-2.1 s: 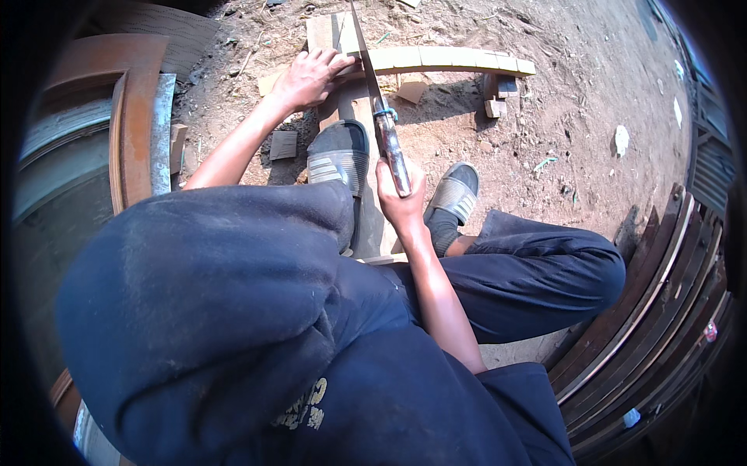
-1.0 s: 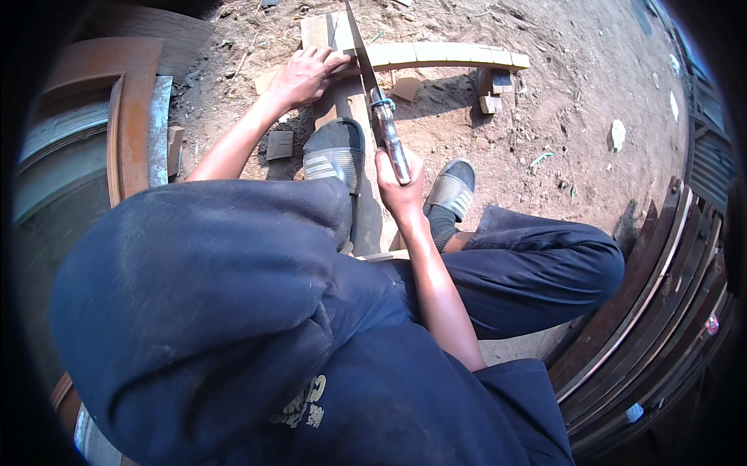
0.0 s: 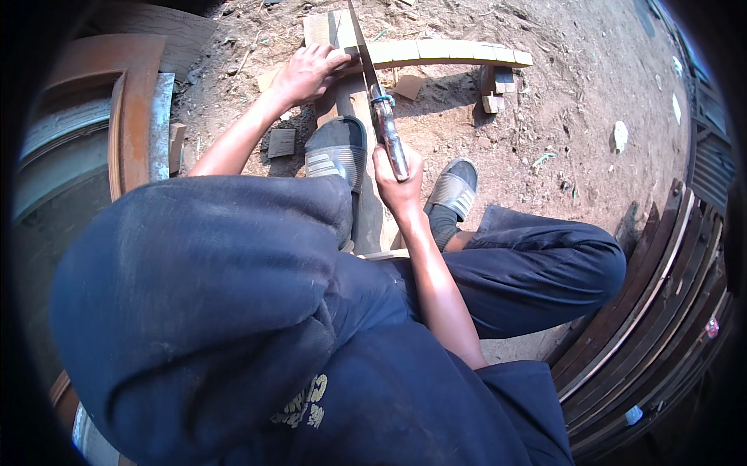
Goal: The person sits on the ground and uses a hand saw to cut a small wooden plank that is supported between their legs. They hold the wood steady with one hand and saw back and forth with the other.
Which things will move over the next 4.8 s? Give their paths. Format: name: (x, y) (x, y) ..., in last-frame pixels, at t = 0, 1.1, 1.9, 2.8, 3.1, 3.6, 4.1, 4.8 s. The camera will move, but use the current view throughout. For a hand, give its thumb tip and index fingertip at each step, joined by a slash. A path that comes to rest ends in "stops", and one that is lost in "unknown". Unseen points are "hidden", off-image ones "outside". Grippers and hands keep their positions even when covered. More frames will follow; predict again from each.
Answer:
left hand: (324, 80)/(346, 56) (324, 81)/(346, 57) (323, 81)/(346, 58) (325, 77)/(346, 55) (327, 77)/(347, 56) (323, 79)/(346, 55) (327, 78)/(348, 57) (335, 85)/(331, 53)
right hand: (379, 152)/(381, 165) (378, 153)/(380, 164) (383, 162)/(383, 172) (378, 145)/(382, 157) (379, 149)/(383, 163) (379, 147)/(382, 157) (382, 157)/(384, 167) (389, 166)/(386, 172)

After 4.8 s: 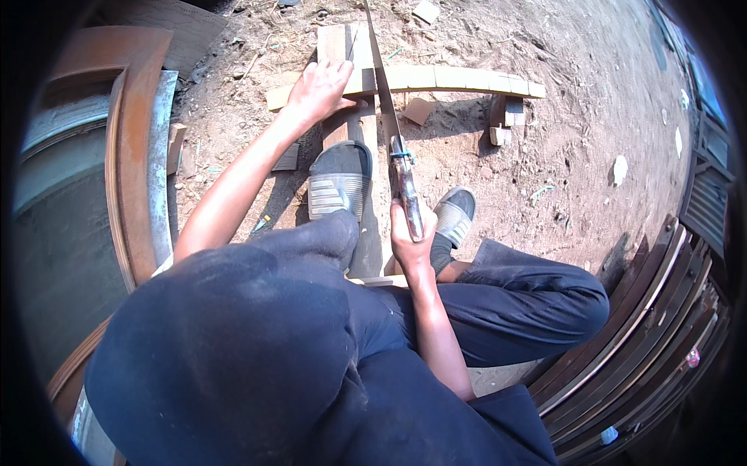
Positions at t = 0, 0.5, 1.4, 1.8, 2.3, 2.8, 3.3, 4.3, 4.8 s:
hand saw: (393, 133) (397, 121) (398, 134) (394, 128) (395, 132) (391, 135) (399, 163) (420, 220) (415, 228)
curved pale wooden plank: (407, 78) (404, 89) (398, 88) (398, 81) (398, 84) (401, 87) (407, 81) (405, 128) (404, 110)
left hand: (344, 103)/(344, 68) (346, 112)/(350, 79) (340, 108)/(347, 75) (340, 103)/(346, 71) (340, 105)/(346, 72) (342, 107)/(349, 74) (345, 98)/(347, 70) (369, 135)/(349, 108) (362, 127)/(342, 103)
right hand: (394, 200)/(391, 206) (395, 184)/(395, 190) (399, 199)/(398, 201) (394, 192)/(395, 196) (394, 191)/(395, 196) (388, 197)/(388, 198) (402, 235)/(401, 242) (430, 301)/(431, 310) (426, 302)/(429, 312)

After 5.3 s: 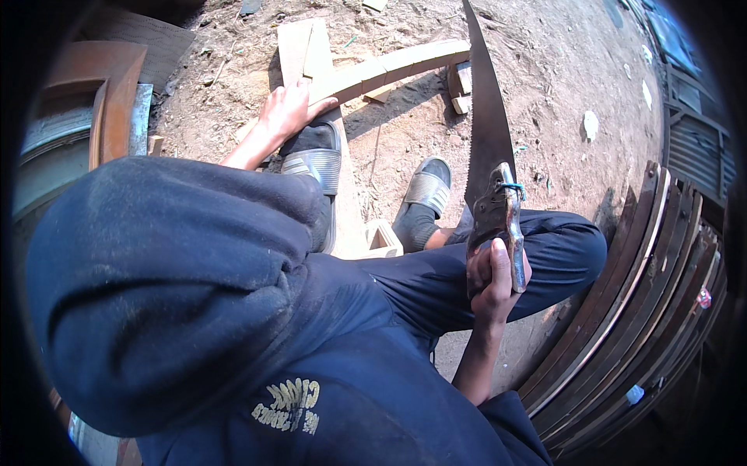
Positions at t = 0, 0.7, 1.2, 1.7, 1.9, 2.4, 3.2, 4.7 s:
hand saw: (493, 151) (480, 155) (469, 166) (393, 195) (398, 191) (395, 196) (404, 192) (393, 198)
curved pale wooden plank: (360, 78) (366, 93) (369, 93) (379, 91) (375, 99) (377, 106) (397, 107) (386, 109)
small wooden support block: (461, 87) (473, 108) (482, 125) (467, 136) stops
left hand: (329, 100)/(306, 82) (332, 114)/(309, 88) (330, 114)/(309, 89) (325, 111)/(310, 90) (322, 114)/(309, 91) (336, 114)/(314, 97) (359, 125)/(337, 107) (345, 129)/(330, 101)
right hand: (498, 241)/(493, 263) (488, 243)/(482, 262) (475, 256)/(466, 266) (411, 279)/(410, 281) (417, 274)/(417, 278) (415, 280)/(413, 280) (413, 268)/(412, 270) (410, 276)/(412, 290)

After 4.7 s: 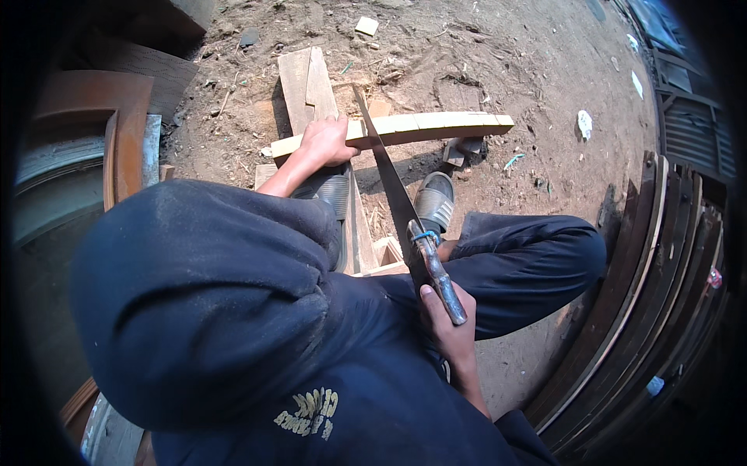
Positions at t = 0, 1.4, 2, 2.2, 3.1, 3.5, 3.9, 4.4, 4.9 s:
hand saw: (404, 214) (426, 202) (414, 209) (423, 222) (417, 210) (411, 201) (410, 188) (405, 188) (408, 198)
right hand: (423, 286)/(426, 300) (450, 284)/(452, 299) (436, 284)/(440, 300) (443, 294)/(447, 311) (435, 283)/(438, 297) (425, 271)/(425, 282) (423, 256)/(424, 269) (417, 255)/(417, 265) (421, 256)/(419, 264)

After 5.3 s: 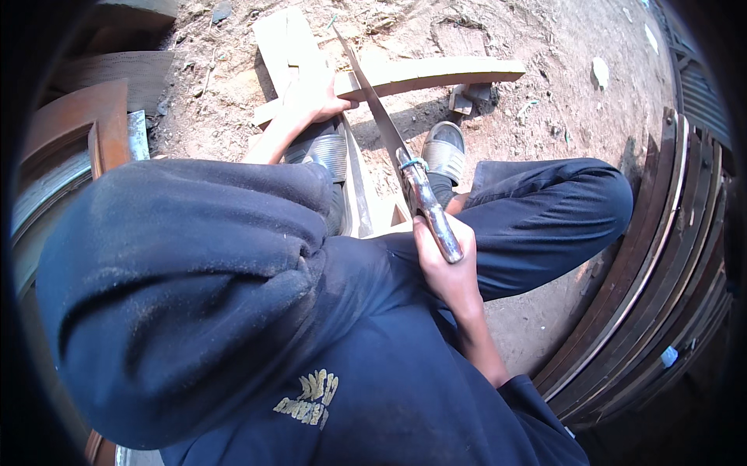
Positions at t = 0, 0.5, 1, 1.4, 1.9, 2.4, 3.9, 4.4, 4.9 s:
hand saw: (399, 149) (388, 129) (381, 104) (386, 119) (382, 92) (378, 104) (389, 122) (392, 130) (390, 131)
curved pale wooden plank: (388, 78) (385, 77) (393, 78) (392, 80) (395, 81) (388, 81) (408, 85) (377, 85) (376, 84)
left hand: (344, 98)/(325, 85) (329, 104)/(308, 91) (288, 151)/(264, 134) (268, 191)/(242, 170) (260, 211)/(233, 188) (259, 219)/(232, 196) (336, 143)/(311, 123) (352, 112)/(328, 95) (355, 109)/(330, 93)
right hand: (416, 214)/(421, 228) (406, 186)/(408, 197) (395, 162)/(397, 177) (400, 177)/(402, 187) (389, 155)/(389, 163) (393, 166)/(394, 178) (395, 182)/(400, 194) (410, 193)/(415, 209) (412, 192)/(414, 206)

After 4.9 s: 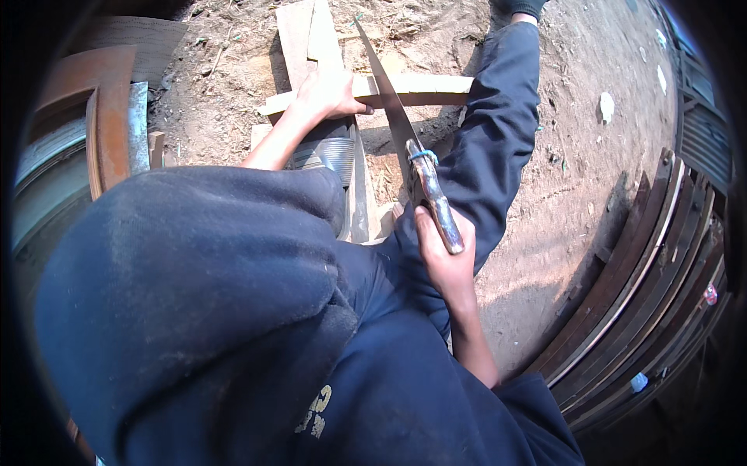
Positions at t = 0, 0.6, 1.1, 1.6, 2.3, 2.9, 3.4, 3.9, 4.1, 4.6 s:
hand saw: (410, 142) (412, 105) (416, 127) (419, 143) (419, 161) (410, 108) (405, 113) (410, 123) (425, 151) (400, 101)
left hand: (368, 110)/(345, 90) (326, 102)/(302, 92) (319, 83)/(300, 105) (320, 87)/(298, 109) (317, 87)/(290, 107) (317, 84)/(290, 110) (316, 85)/(289, 108) stops
right hand: (421, 205)/(421, 220) (422, 162)/(423, 180) (427, 189)/(427, 205) (430, 212)/(431, 229) (431, 226)/(432, 240) (416, 180)/(417, 195) (410, 181)/(416, 199) (419, 189)/(423, 207) (428, 212)/(432, 230) (397, 160)/(416, 165)

